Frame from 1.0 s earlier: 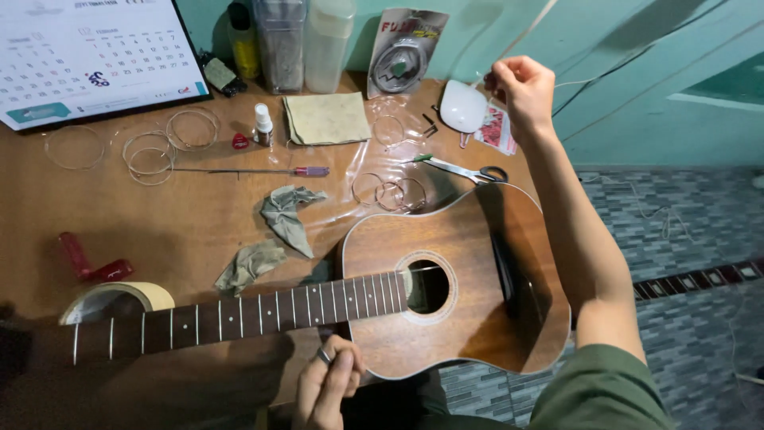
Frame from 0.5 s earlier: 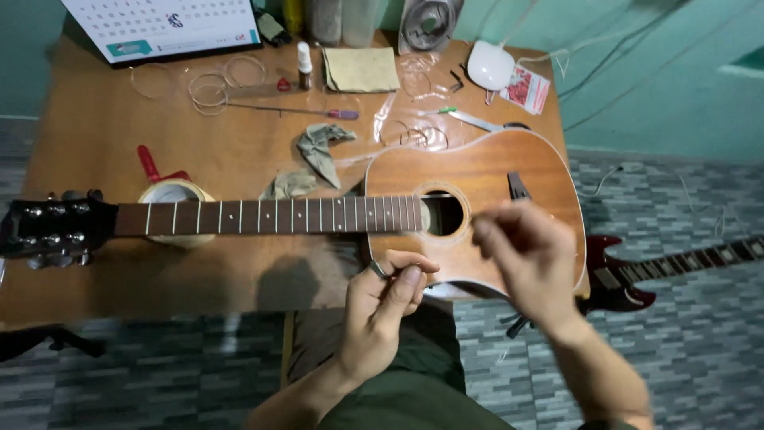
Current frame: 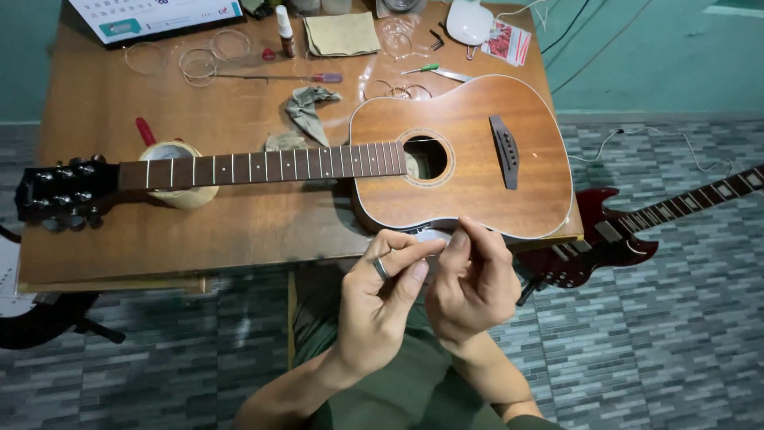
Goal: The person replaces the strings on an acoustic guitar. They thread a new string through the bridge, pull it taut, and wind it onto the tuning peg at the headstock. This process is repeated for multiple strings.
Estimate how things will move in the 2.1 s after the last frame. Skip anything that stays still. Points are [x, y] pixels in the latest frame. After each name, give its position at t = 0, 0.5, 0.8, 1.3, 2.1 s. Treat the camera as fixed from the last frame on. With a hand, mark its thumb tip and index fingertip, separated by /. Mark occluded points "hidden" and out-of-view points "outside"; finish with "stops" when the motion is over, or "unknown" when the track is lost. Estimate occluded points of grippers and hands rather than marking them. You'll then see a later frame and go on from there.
thin metal guitar string: [444, 242] [435, 259] [427, 262] [413, 255] [401, 254]
left hand: [420, 266]/[439, 245] [421, 272]/[433, 257] [415, 272]/[424, 266] [400, 262]/[410, 262] [395, 259]/[400, 262]
right hand: [466, 235]/[471, 225] [439, 273]/[447, 257] [439, 269]/[438, 262] [424, 275]/[421, 274] [402, 262]/[402, 256]

